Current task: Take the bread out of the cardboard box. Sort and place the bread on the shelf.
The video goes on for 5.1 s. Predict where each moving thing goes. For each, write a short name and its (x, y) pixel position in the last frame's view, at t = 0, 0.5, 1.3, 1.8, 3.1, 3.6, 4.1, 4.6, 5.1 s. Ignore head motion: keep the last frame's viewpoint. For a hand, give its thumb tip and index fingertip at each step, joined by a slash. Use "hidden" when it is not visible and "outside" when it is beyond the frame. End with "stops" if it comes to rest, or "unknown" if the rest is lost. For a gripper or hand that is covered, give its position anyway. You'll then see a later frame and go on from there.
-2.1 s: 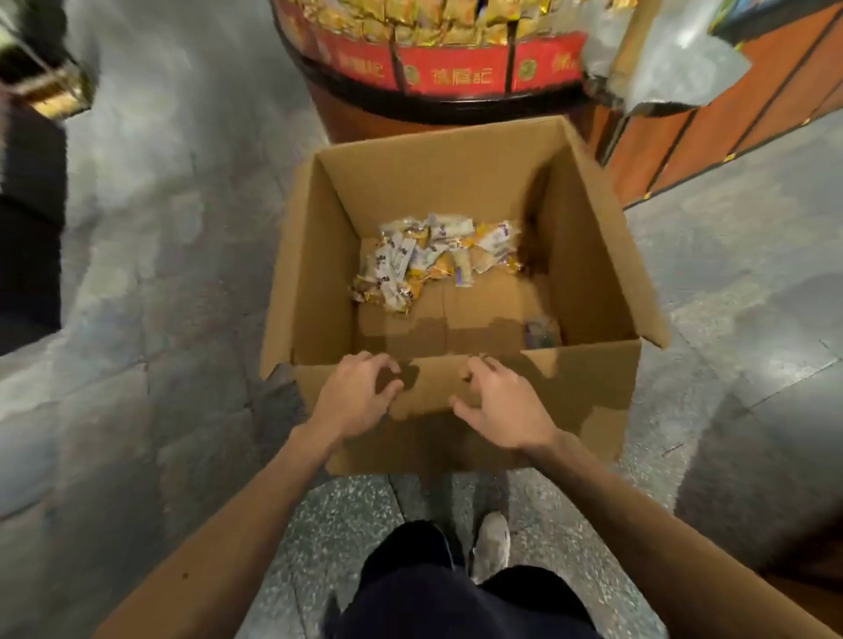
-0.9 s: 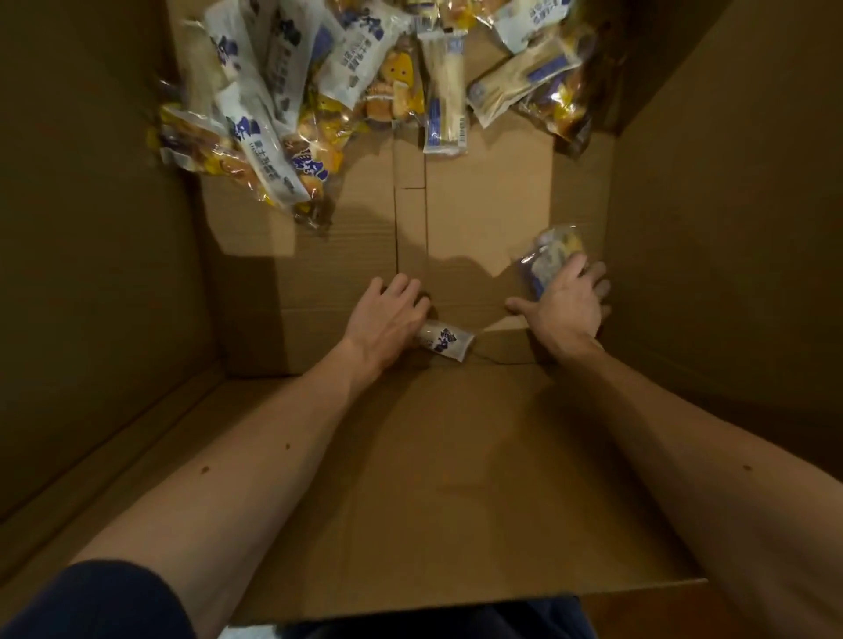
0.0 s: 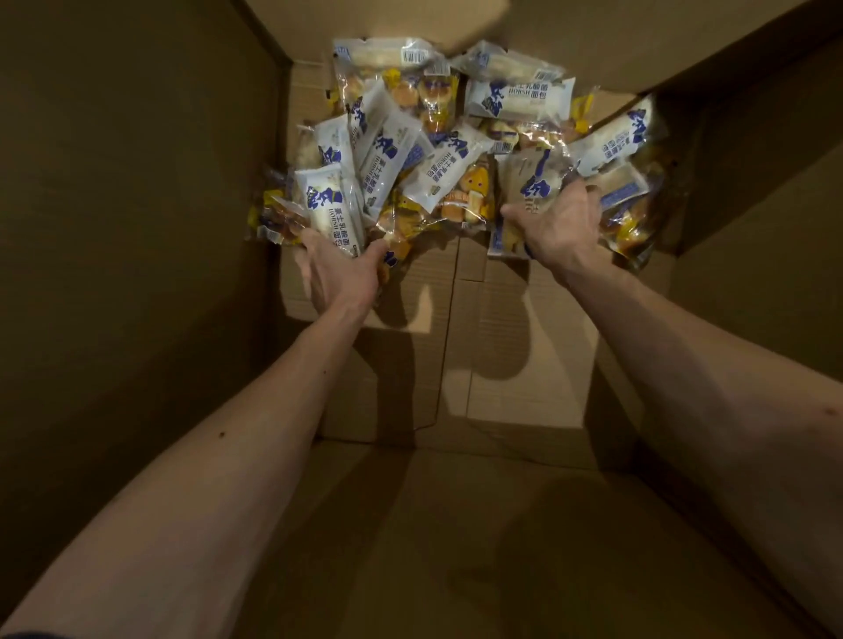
white bread packet: (329, 208) (321, 242) hidden hidden hidden outside outside outside outside
clear yellow-and-blue cake packet: (532, 182) (514, 219) hidden hidden outside outside outside outside outside
white bread packet: (345, 247) (344, 259) hidden hidden hidden outside outside outside outside
white bread packet: (507, 227) (496, 260) hidden hidden outside outside hidden hidden hidden
left hand: (382, 235)/(325, 234) (359, 291)/(319, 257) unknown
right hand: (500, 205)/(548, 192) (487, 241)/(540, 204) unknown

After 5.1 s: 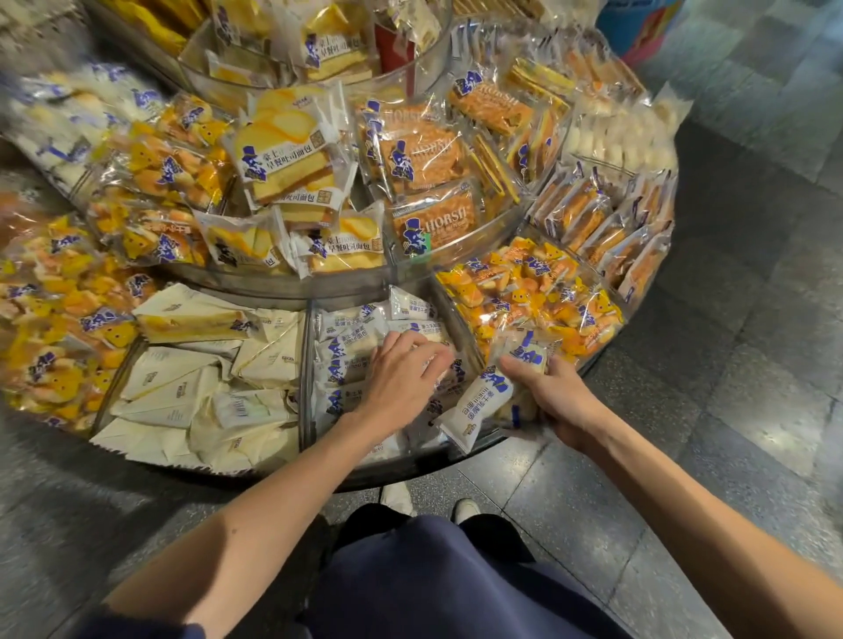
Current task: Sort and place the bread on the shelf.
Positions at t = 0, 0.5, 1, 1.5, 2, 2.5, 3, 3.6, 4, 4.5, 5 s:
clear yellow-and-blue cake packet: (522, 375) (427, 366) (410, 324) (432, 317) (432, 316) (427, 317) (433, 341) (304, 409) outside outside outside
white bread packet: (476, 408) (371, 365) (358, 348) (348, 339) (351, 349) (353, 359) (356, 369) hidden hidden hidden hidden
white bread packet: hidden hidden hidden (419, 358) (408, 356) (360, 330) (353, 340) hidden hidden hidden hidden
left hand: (447, 352)/(446, 349) (366, 348)/(356, 310) (346, 340)/(327, 309) (342, 309)/(328, 307) (391, 336)/(391, 345) (352, 345)/(349, 335) (346, 348)/(348, 327) (307, 373)/(310, 342) outside outside outside
right hand: (496, 361)/(497, 366) (407, 365)/(419, 362) (388, 338)/(404, 326) (425, 301)/(414, 312) (432, 297)/(413, 309) (416, 306)/(407, 317) (419, 339)/(415, 350) (290, 428)/(294, 414) (21, 382)/(19, 380) outside outside

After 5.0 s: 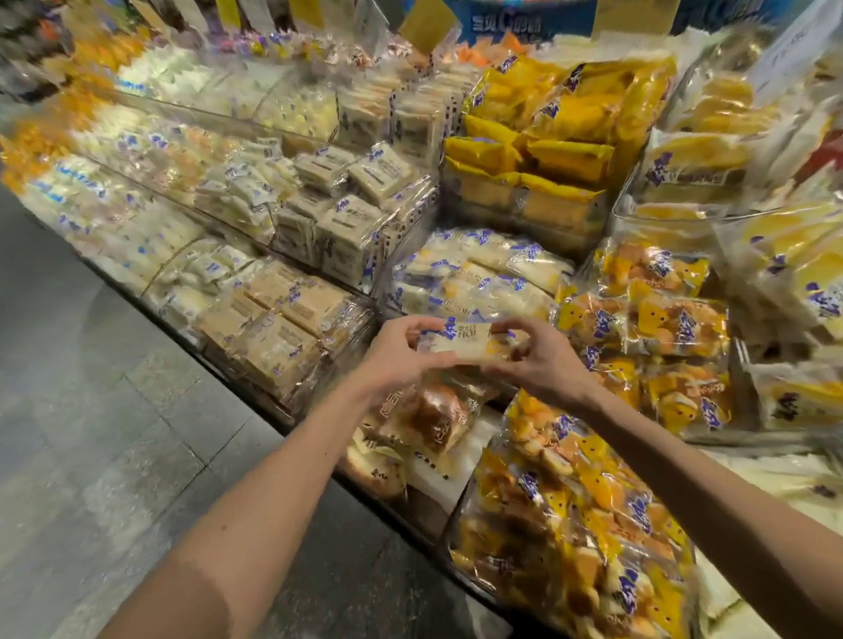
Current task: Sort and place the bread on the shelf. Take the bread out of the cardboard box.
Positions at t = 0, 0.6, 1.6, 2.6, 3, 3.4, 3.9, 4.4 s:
clear yellow-and-blue cake packet: (464, 341) (473, 259) hidden hidden hidden hidden hidden hidden
left hand: (460, 360)/(448, 326) (458, 265)/(460, 240) (453, 540)/(469, 493) unknown
right hand: (480, 372)/(486, 332) (467, 282)/(492, 268) outside unknown

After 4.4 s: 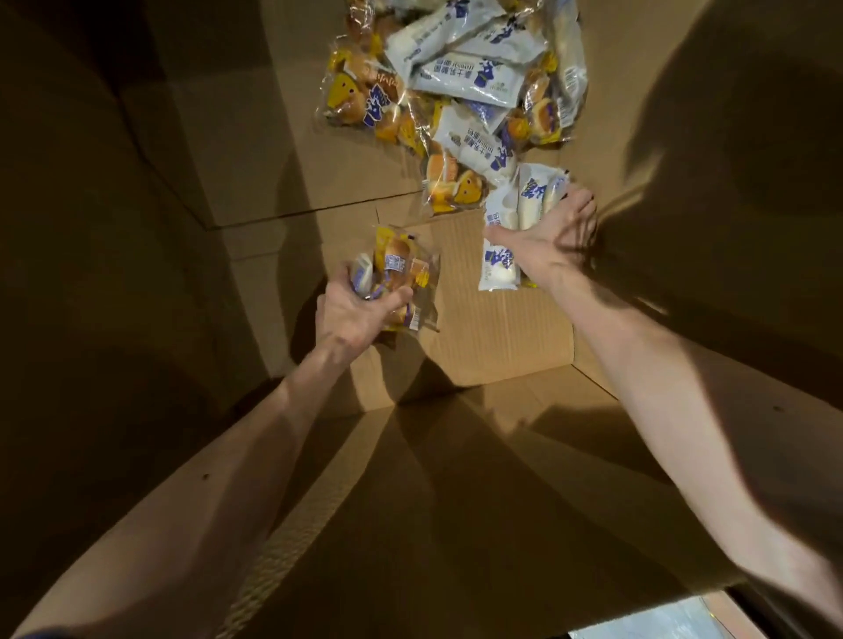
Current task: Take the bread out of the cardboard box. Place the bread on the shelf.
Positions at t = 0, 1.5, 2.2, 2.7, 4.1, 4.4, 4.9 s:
white bread packet: (364, 275) (137, 602) hidden hidden outside outside outside
orange bear-print bread packet: (403, 279) (201, 535) hidden hidden hidden hidden hidden
white bread packet: (501, 237) (352, 471) hidden hidden hidden hidden hidden
white bread packet: (532, 200) (382, 377) hidden hidden hidden hidden hidden
left hand: (410, 288)/(377, 276) (209, 612)/(201, 521) unknown
right hand: (483, 226)/(562, 198) (309, 519)/(329, 421) unknown

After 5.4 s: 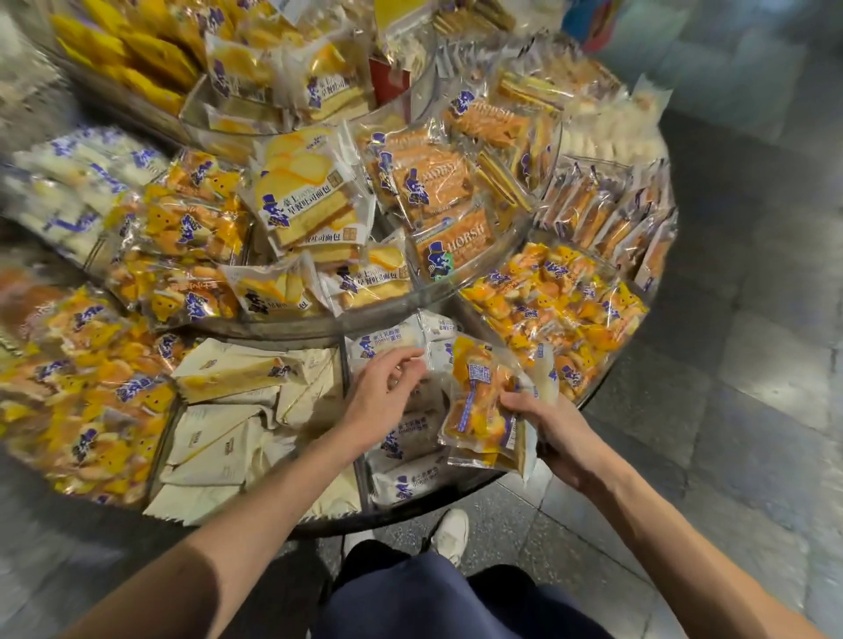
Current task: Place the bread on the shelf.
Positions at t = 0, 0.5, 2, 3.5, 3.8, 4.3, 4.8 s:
orange bear-print bread packet: (481, 403) (423, 416) (563, 359) stops
white bread packet: (528, 435) (489, 439) (673, 345) (639, 288) (636, 290) (585, 318) (490, 428)
white bread packet: (545, 375) (503, 376) (713, 280) (722, 231) (724, 231) (636, 263) (539, 350)
white bread packet: hidden hidden hidden (706, 256) (706, 262) (630, 288) (550, 409)
orange bear-print bread packet: hidden (472, 423) (630, 330) (520, 278) (522, 278) (512, 276) (512, 276)
left hand: (426, 362)/(427, 349) (431, 379)/(419, 374) (572, 378)/(553, 336) (562, 270)/(555, 245) (582, 265)/(553, 239) (677, 319)/(608, 287) (536, 426)/(521, 375)
right hand: (496, 399)/(488, 384) (457, 398)/(456, 382) (680, 298)/(666, 307) (697, 225)/(660, 246) (718, 220)/(641, 244) (604, 283)/(584, 298) (521, 383)/(498, 379)

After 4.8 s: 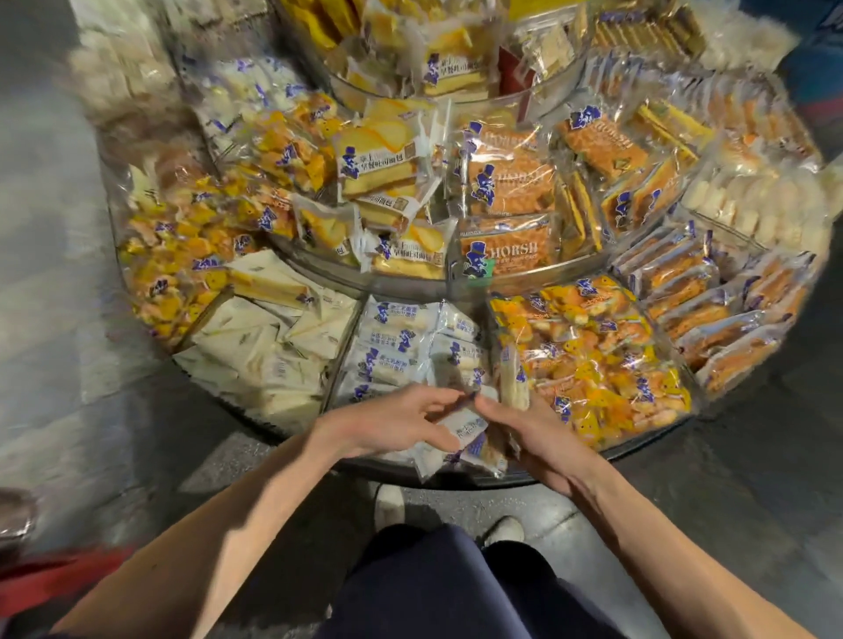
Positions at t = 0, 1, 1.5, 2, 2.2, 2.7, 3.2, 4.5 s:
white bread packet: (448, 435) (447, 316) (460, 321) stops
white bread packet: (512, 382) (510, 377) (509, 367) (457, 358) (444, 352) (455, 349) (465, 350) (456, 349)
white bread packet: (493, 441) (474, 418) (486, 407) (512, 375) (523, 361) (530, 357) (543, 362) (462, 377)
left hand: (465, 446)/(485, 396) (460, 306)/(454, 305) (438, 313)/(448, 309) (467, 347)/(467, 340) (431, 326)/(450, 302) (457, 345)/(461, 330) (467, 335)/(462, 316) (448, 376)/(445, 354)
right hand: (473, 401)/(464, 391) (470, 379)/(473, 386) (463, 367)/(495, 377) (425, 388)/(475, 365) (461, 375)/(523, 346) (516, 344)/(515, 345) (520, 360)/(521, 355) (483, 393)/(483, 379)

